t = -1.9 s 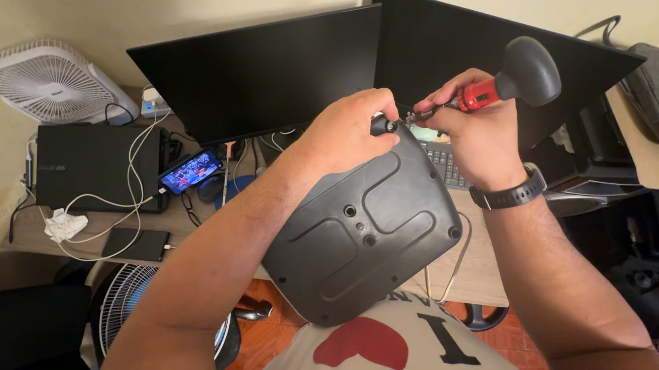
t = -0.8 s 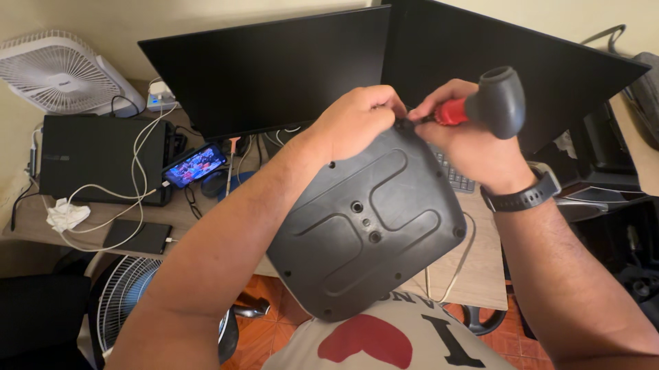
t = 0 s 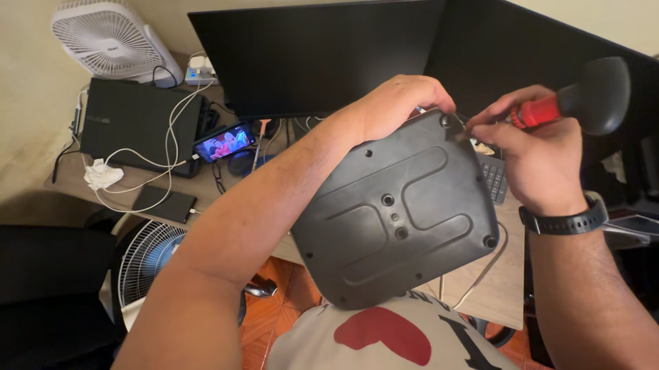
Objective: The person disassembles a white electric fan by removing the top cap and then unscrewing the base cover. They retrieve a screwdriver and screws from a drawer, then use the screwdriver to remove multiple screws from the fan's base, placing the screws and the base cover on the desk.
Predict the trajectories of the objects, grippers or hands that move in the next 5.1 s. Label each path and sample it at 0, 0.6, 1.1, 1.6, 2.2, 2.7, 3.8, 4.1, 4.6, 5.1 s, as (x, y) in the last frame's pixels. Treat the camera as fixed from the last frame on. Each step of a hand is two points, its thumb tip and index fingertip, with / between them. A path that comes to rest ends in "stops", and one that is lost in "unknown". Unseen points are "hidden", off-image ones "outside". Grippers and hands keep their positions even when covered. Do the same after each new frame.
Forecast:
electric fan with dark gray base cover: (394, 217) (403, 213) (398, 187) (400, 177) (369, 176) (374, 178) (405, 216) (452, 232) (492, 240) (466, 247)
red and gray T-handle screwdriver: (554, 107) (540, 118) (519, 101) (546, 119) (591, 170) (577, 178) (553, 171) (564, 190) (572, 185) (561, 184)
left hand: (434, 97)/(448, 112) (318, 233)/(320, 174) (317, 195)/(321, 145) (315, 176)/(314, 127) (277, 172)/(287, 128) (277, 172)/(285, 128) (314, 213)/(324, 165) (398, 229)/(404, 177) (464, 251)/(452, 189) (434, 250)/(426, 208)
right hand: (485, 128)/(499, 113) (505, 132)/(517, 120) (512, 104)/(521, 90) (508, 128)/(524, 106) (521, 168)/(539, 152) (516, 178)/(530, 165) (507, 168)/(516, 151) (536, 175)/(535, 181) (546, 174)/(546, 174) (528, 181)/(523, 178)

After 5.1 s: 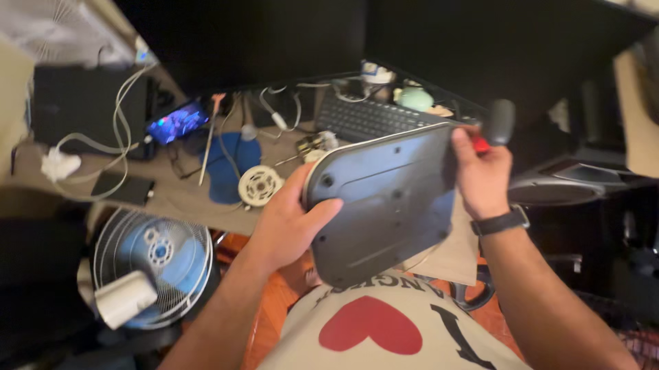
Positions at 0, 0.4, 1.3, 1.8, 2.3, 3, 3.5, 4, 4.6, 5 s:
electric fan with dark gray base cover: (389, 206) (364, 191) (312, 169) (335, 164) (317, 141) (310, 138) (316, 141) (329, 141) (322, 143) (332, 148)
red and gray T-handle screwdriver: (489, 136) (513, 104) outside (344, 13) outside (308, 5) outside outside (313, 1) (331, 9)
left hand: (339, 207)/(337, 167) (268, 158)/(269, 126) (316, 114)/(330, 77) (334, 113)/(344, 59) (316, 88)/(326, 62) (315, 70)/(326, 55) (325, 69)/(339, 56) (333, 67)/(341, 52) (331, 66)/(340, 59) (336, 72)/(338, 60)
right hand: (457, 135)/(455, 133) (473, 111)/(460, 105) outside (331, 41)/(322, 16) (309, 33)/outside (316, 38)/outside (314, 27)/outside (331, 34)/outside (324, 39)/outside (314, 47)/outside

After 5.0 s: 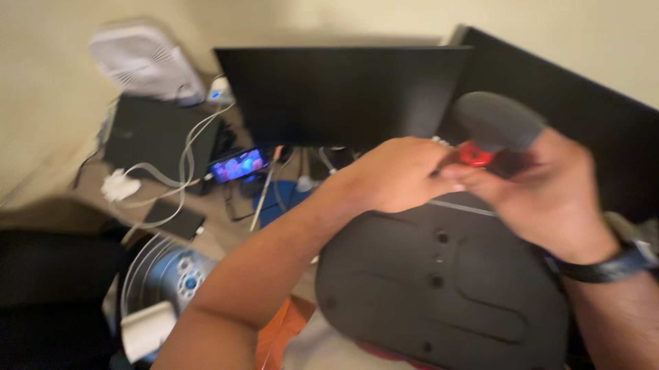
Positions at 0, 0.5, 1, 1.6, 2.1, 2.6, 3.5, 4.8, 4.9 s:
electric fan with dark gray base cover: (440, 259) (437, 254) (437, 255) (441, 258) (447, 260) (447, 260) (448, 260) (452, 262) (455, 263)
red and gray T-handle screwdriver: (482, 142) (484, 141) (495, 145) (504, 149) (521, 150) (529, 153) (531, 142) (539, 137) (534, 141)
left hand: (459, 187)/(455, 169) (461, 183)/(459, 163) (467, 190)/(463, 168) (454, 186)/(467, 172) (466, 193)/(473, 178) (470, 195)/(465, 184) (471, 190)/(470, 180) (481, 196)/(481, 182) (490, 196)/(485, 181)
right hand: (452, 171)/(467, 116) (459, 176)/(470, 116) (460, 172)/(473, 140) (489, 189)/(548, 85) (538, 166)/(488, 120) (565, 146)/(493, 149) (502, 174)/(525, 107) (505, 151)/(554, 88) (499, 164)/(537, 104)

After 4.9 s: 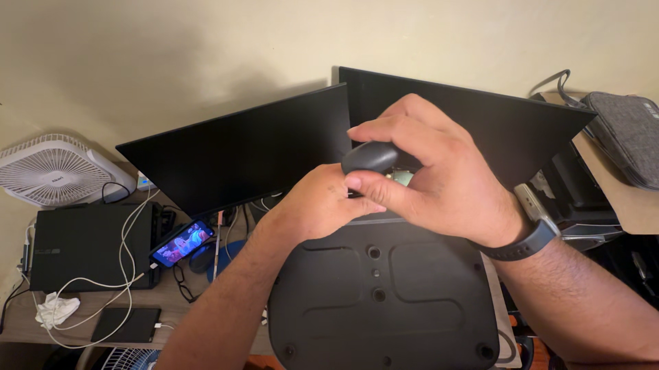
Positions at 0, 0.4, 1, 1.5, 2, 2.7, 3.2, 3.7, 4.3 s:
red and gray T-handle screwdriver: (368, 161) (383, 160) (367, 159) (367, 156) (355, 164) (367, 160) (366, 161) (373, 149) (391, 155)
left hand: (383, 205)/(379, 192) (371, 205)/(374, 190) (374, 209)/(374, 189) (368, 201)/(373, 185) (369, 203)/(375, 183) (380, 203)/(374, 183) (354, 198)/(367, 194) (372, 205)/(371, 191) (347, 193)/(367, 189)
right hand: (353, 186)/(356, 134) (363, 173)/(335, 137) (345, 184)/(332, 117) (350, 190)/(339, 99) (358, 196)/(343, 126) (359, 199)/(359, 169) (372, 189)/(369, 97) (361, 193)/(355, 144) (370, 189)/(361, 161)

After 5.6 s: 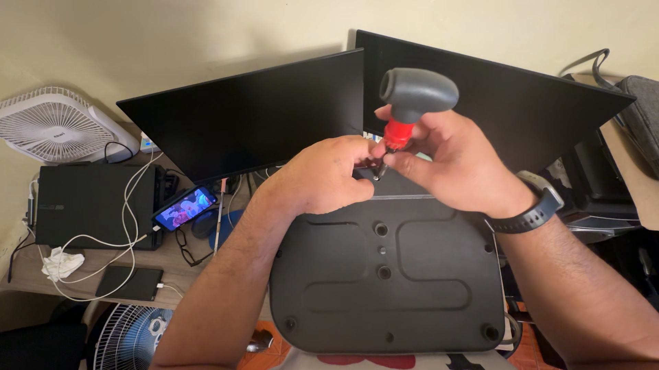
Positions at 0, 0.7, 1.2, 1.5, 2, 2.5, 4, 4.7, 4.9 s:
red and gray T-handle screwdriver: (403, 119) (398, 131) (388, 139) (401, 108) (419, 106) (493, 79) (509, 133) (530, 147) (534, 156)
left hand: (367, 188)/(380, 168) (366, 187)/(371, 169) (365, 186)/(377, 170) (367, 187)/(373, 173) (366, 187)/(379, 174) (373, 184)/(383, 164) (439, 202)/(455, 165) (443, 203)/(465, 165) (444, 204)/(463, 168)
right hand: (392, 159)/(382, 117) (389, 166)/(377, 132) (379, 167)/(384, 136) (391, 154)/(386, 114) (399, 151)/(405, 112) (454, 131)/(466, 85) (486, 170)/(488, 129) (498, 178)/(496, 148) (496, 182)/(494, 161)

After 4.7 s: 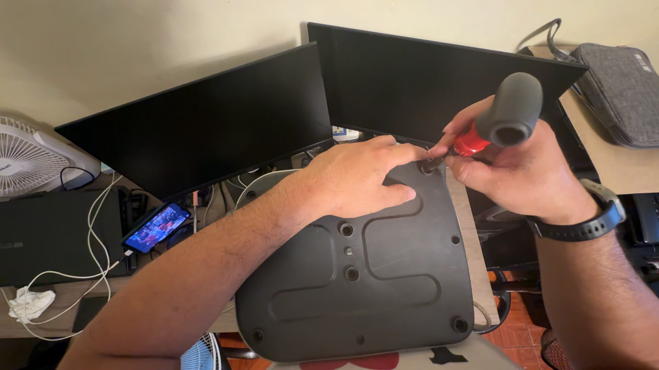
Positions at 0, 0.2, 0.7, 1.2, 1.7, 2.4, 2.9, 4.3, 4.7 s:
electric fan with dark gray base cover: (349, 251) (350, 251) (350, 250) (349, 251) (347, 249) (344, 248) (343, 251) (347, 218) (359, 202)
red and gray T-handle screwdriver: (486, 132) (491, 141) (464, 135) (479, 127) (480, 117) (456, 122) (466, 106) (455, 188) (460, 136)
left hand: (409, 198)/(427, 155) (410, 198)/(426, 158) (408, 197)/(422, 159) (406, 197)/(419, 154) (404, 193)/(415, 152) (401, 192)/(411, 151) (400, 191)/(409, 155) (412, 119)/(394, 129) (360, 94)/(348, 110)
right hand: (459, 166)/(453, 136) (458, 170)/(453, 149) (431, 169)/(440, 147) (450, 162)/(442, 124) (448, 156)/(449, 104) (439, 153)/(433, 96) (441, 148)/(444, 103) (433, 224)/(423, 209) (441, 173)/(432, 176)

